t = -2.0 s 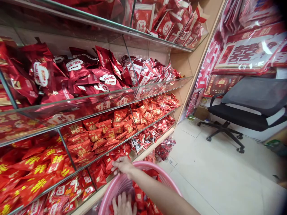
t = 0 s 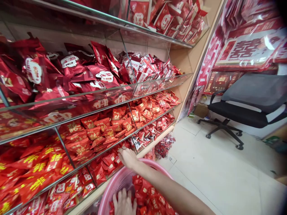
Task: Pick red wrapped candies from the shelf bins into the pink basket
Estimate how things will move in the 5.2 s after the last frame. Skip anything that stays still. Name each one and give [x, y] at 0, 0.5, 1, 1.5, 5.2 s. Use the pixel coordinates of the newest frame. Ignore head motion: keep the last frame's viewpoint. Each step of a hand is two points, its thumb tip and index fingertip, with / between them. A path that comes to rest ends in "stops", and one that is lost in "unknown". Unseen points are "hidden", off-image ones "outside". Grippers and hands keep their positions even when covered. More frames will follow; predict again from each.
red wrapped candy: hidden [117, 158] [143, 160] [171, 180] hidden
right hand: [120, 155]/[119, 156] [119, 154]/[116, 155] [150, 157]/[151, 160] [176, 177]/[178, 181] [135, 156]/[135, 158]

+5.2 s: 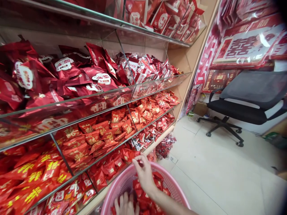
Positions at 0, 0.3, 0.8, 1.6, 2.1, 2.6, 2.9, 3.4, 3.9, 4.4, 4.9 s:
red wrapped candy: [134, 156] [164, 168] [160, 166] [153, 162] hidden hidden hidden hidden hidden hidden hidden
right hand: [135, 159]/[135, 161] [170, 172]/[171, 175] [167, 171]/[167, 174] [157, 171]/[153, 169] [161, 194]/[156, 189] [156, 203]/[151, 198] [158, 198]/[150, 185] [157, 199]/[148, 185] [158, 199]/[154, 195] [132, 174]/[127, 166] [111, 162]/[114, 161]

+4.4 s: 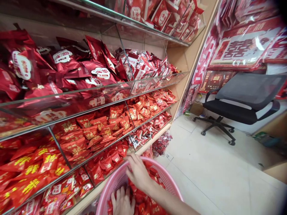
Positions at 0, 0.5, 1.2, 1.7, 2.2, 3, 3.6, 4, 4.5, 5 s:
red wrapped candy: hidden [107, 163] [111, 159] [150, 165] [157, 171] hidden hidden hidden hidden hidden
right hand: [129, 168]/[124, 161] [109, 158]/[111, 156] [113, 154]/[115, 155] [159, 162]/[158, 167] [165, 171]/[165, 177] [166, 175]/[167, 181] [164, 174]/[163, 178] [161, 174]/[160, 176] [162, 172]/[160, 167] [159, 168]/[157, 163]

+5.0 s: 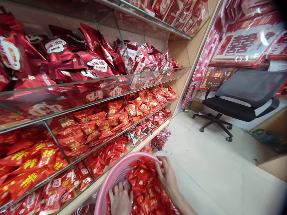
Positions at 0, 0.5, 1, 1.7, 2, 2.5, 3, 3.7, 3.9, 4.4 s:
red wrapped candy: hidden hidden hidden [98, 162] [95, 164] [101, 160] [114, 160] [166, 187] [162, 187] hidden
right hand: [158, 163]/[156, 158] [146, 158]/[142, 153] [111, 152]/[111, 147] [91, 173]/[100, 155] [91, 173]/[98, 159] [96, 164]/[102, 153] [108, 159]/[112, 155] [165, 185]/[162, 183] [162, 188]/[160, 179] [161, 183]/[161, 168]

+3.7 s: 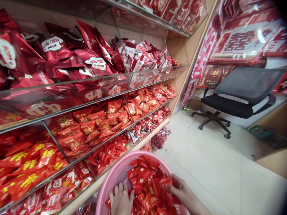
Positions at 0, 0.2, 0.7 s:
right hand: [165, 182]/[162, 180] [162, 185]/[160, 176] [161, 181]/[162, 166]

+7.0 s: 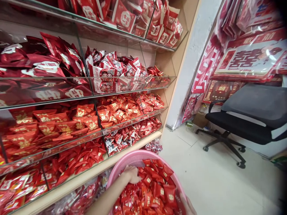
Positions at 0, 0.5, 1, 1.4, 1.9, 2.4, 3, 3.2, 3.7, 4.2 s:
pink plastic basket: [147, 188] [146, 183] [144, 182] [146, 187] [147, 187] [145, 184] stops
red, white and black wrapped candy: hidden hidden hidden [141, 140] [140, 159] [133, 165] [133, 165] [133, 165] [133, 165] hidden
small red and white wrapped candy: hidden hidden hidden hidden hidden hidden hidden [134, 130] [139, 143] [133, 162]

